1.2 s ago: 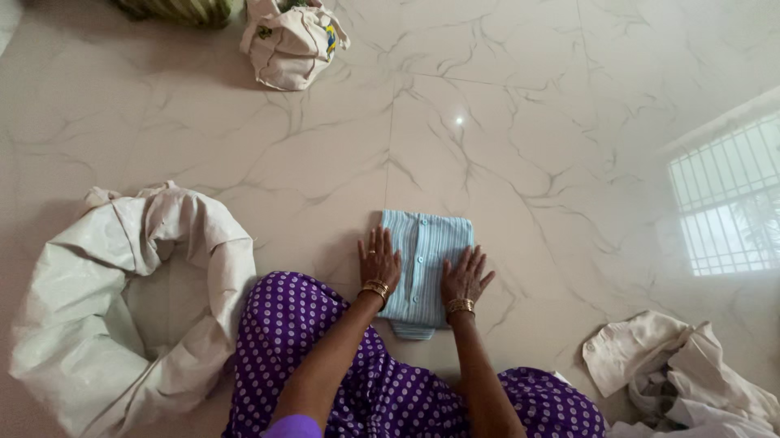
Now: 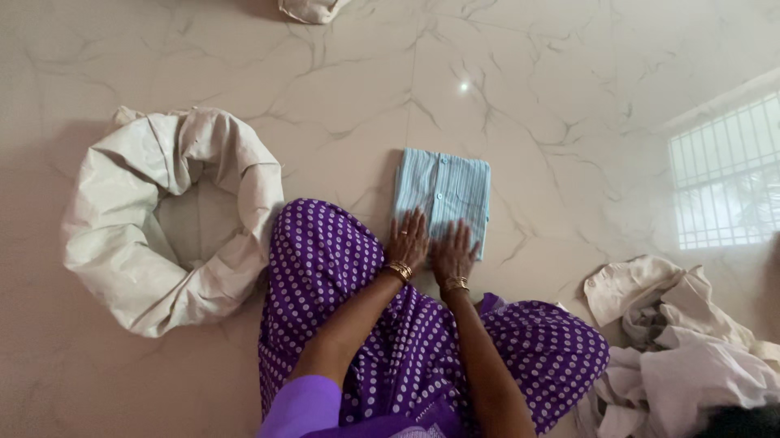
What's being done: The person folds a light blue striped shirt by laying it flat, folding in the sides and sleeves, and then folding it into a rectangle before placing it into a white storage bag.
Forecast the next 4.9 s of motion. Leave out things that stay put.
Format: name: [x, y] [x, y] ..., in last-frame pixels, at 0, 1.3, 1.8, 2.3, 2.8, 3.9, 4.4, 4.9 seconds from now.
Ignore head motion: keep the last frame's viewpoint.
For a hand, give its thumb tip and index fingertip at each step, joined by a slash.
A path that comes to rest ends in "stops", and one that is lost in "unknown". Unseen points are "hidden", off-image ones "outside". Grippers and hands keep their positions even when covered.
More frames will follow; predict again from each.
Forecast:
light blue striped shirt: [441, 207] [413, 219] [442, 208] stops
left hand: [431, 236]/[424, 210] [429, 251]/[424, 240] [430, 220]/[425, 195] [439, 218]/[436, 194] [440, 200]/[436, 177] [432, 219]/[429, 194] [424, 228]/[420, 202] [403, 203]/[391, 187]
right hand: [442, 237]/[462, 222] [457, 243]/[488, 236] [452, 223]/[469, 205] [444, 218]/[458, 199] [443, 204]/[454, 184] [438, 229]/[452, 208] [448, 239]/[465, 219] [487, 224]/[501, 214]

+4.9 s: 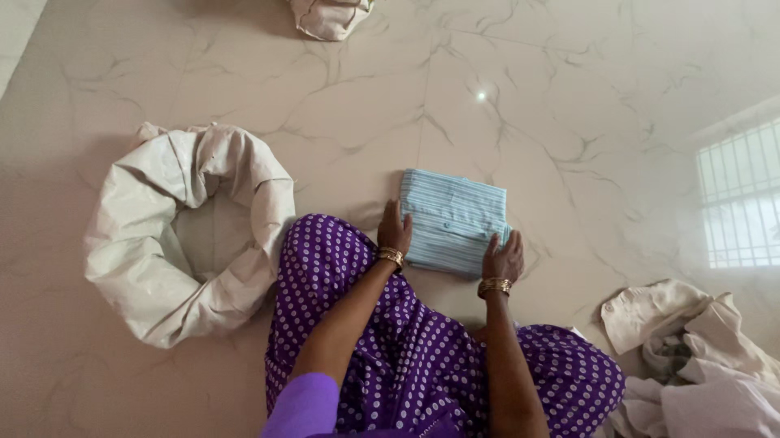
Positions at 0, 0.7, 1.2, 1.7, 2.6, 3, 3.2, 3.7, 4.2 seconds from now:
light blue striped shirt: [452, 223] [443, 230] [212, 235] [217, 256] [214, 258] [223, 261] [222, 260] [220, 256] [224, 253]
left hand: [411, 214]/[400, 197] [406, 215]/[393, 206] [199, 286]/[195, 279] [218, 289]/[220, 292] [239, 276]/[211, 261] [248, 275]/[216, 257] [249, 271]/[213, 254] [250, 271]/[224, 253] [251, 268]/[232, 251]
right hand: [496, 235]/[510, 225] [473, 230]/[478, 224] [227, 195]/[233, 180] [207, 216]/[203, 197] [207, 263]/[198, 236] [213, 253]/[213, 239] [211, 251]/[200, 238] [205, 264]/[196, 236] [219, 262]/[208, 237]

